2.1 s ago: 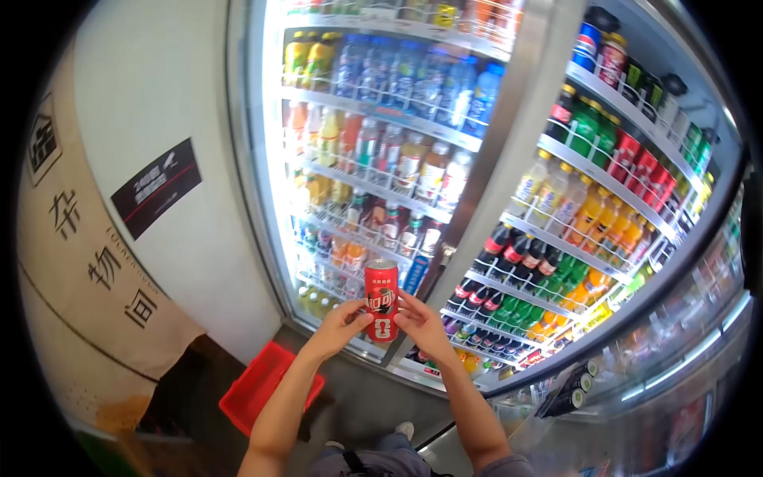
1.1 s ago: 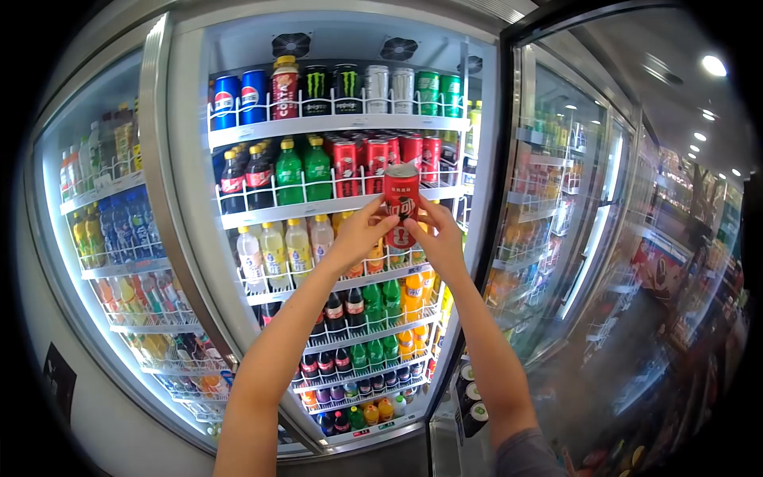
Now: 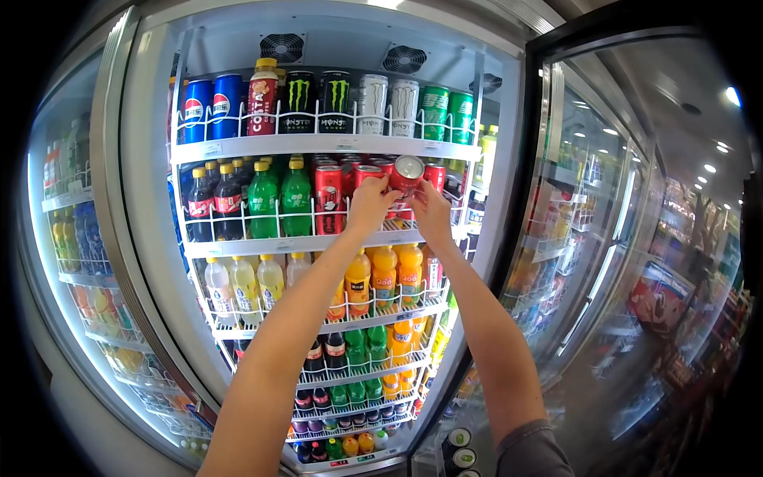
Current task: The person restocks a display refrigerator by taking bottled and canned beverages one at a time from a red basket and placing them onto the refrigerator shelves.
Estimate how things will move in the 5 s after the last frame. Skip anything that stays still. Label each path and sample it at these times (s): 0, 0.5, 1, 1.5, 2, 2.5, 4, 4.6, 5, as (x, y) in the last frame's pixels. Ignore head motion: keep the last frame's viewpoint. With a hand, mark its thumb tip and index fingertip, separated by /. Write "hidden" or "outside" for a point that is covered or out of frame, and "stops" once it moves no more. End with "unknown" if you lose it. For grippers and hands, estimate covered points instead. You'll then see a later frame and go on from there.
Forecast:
red Coca-Cola can: (404, 179) (397, 190) stops
left hand: (399, 192)/(390, 175) (395, 204)/(394, 193) (378, 219)/(375, 205) (254, 301)/(252, 281) (86, 383)/(83, 368) unknown
right hand: (411, 198)/(421, 179) (404, 199)/(411, 184) (402, 210)/(408, 201) (282, 286)/(290, 272) (110, 387)/(107, 373) unknown

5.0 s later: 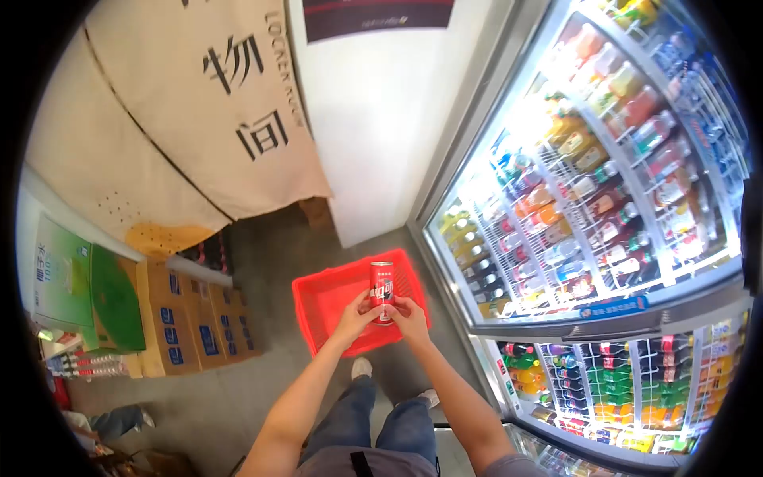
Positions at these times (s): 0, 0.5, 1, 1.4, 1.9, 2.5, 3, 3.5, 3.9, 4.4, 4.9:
red Coca-Cola can: (381, 292) (544, 294) (712, 364) hidden hidden hidden hidden hidden hidden hidden hidden
left hand: (380, 308)/(373, 290) (529, 320)/(525, 279) (703, 388)/(714, 346) unknown
right hand: (389, 308)/(392, 299) (541, 322)/(546, 305) (698, 396)/(718, 367) unknown

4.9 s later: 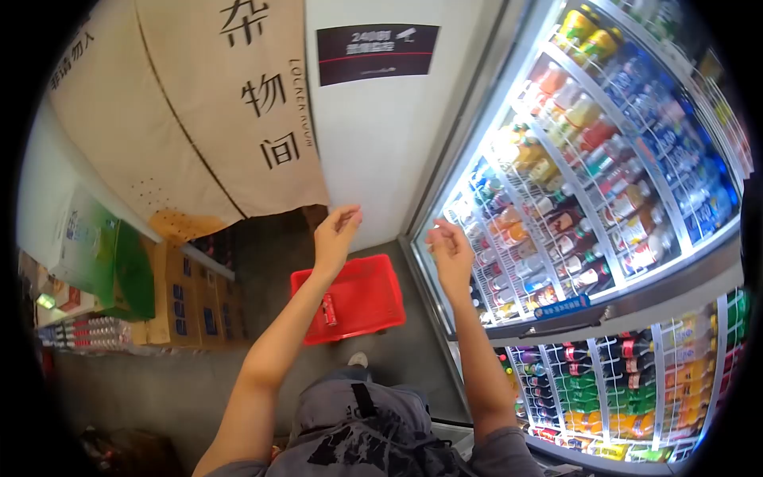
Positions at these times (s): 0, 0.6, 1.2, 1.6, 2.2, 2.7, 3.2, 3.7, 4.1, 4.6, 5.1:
red Coca-Cola can: (329, 310) (329, 310) (329, 310) (331, 307) (352, 295) (407, 282) (526, 283) (648, 346) hidden hidden hidden
left hand: (358, 218)/(358, 210) (318, 307)/(316, 302) (321, 311)/(319, 310) (328, 311)/(329, 310) (348, 299)/(348, 295) (403, 292)/(399, 276) (521, 289)/(522, 272) (642, 360)/(650, 334) (686, 433)/(699, 413) unknown
right hand: (434, 235)/(435, 224) (345, 295)/(345, 291) (333, 307)/(336, 301) (331, 311)/(336, 307) (355, 303)/(358, 294) (411, 294)/(419, 274) (531, 303)/(546, 279) (644, 370)/(662, 348) unknown

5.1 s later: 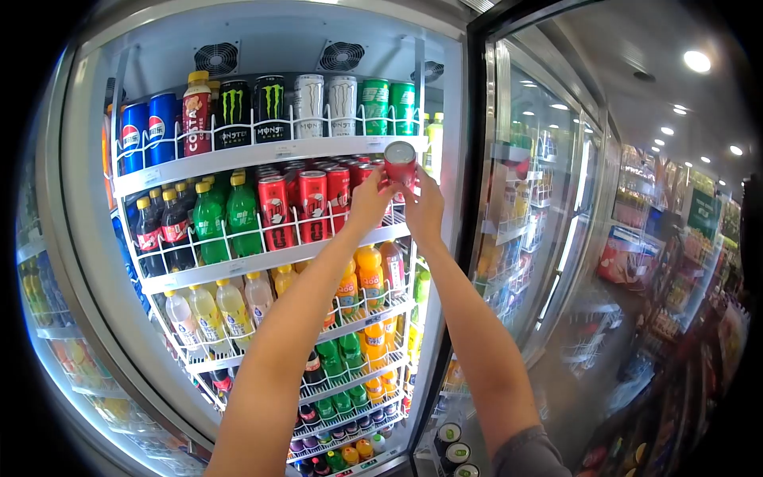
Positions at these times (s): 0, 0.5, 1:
red Coca-Cola can: (399, 168) (405, 181) (402, 187)

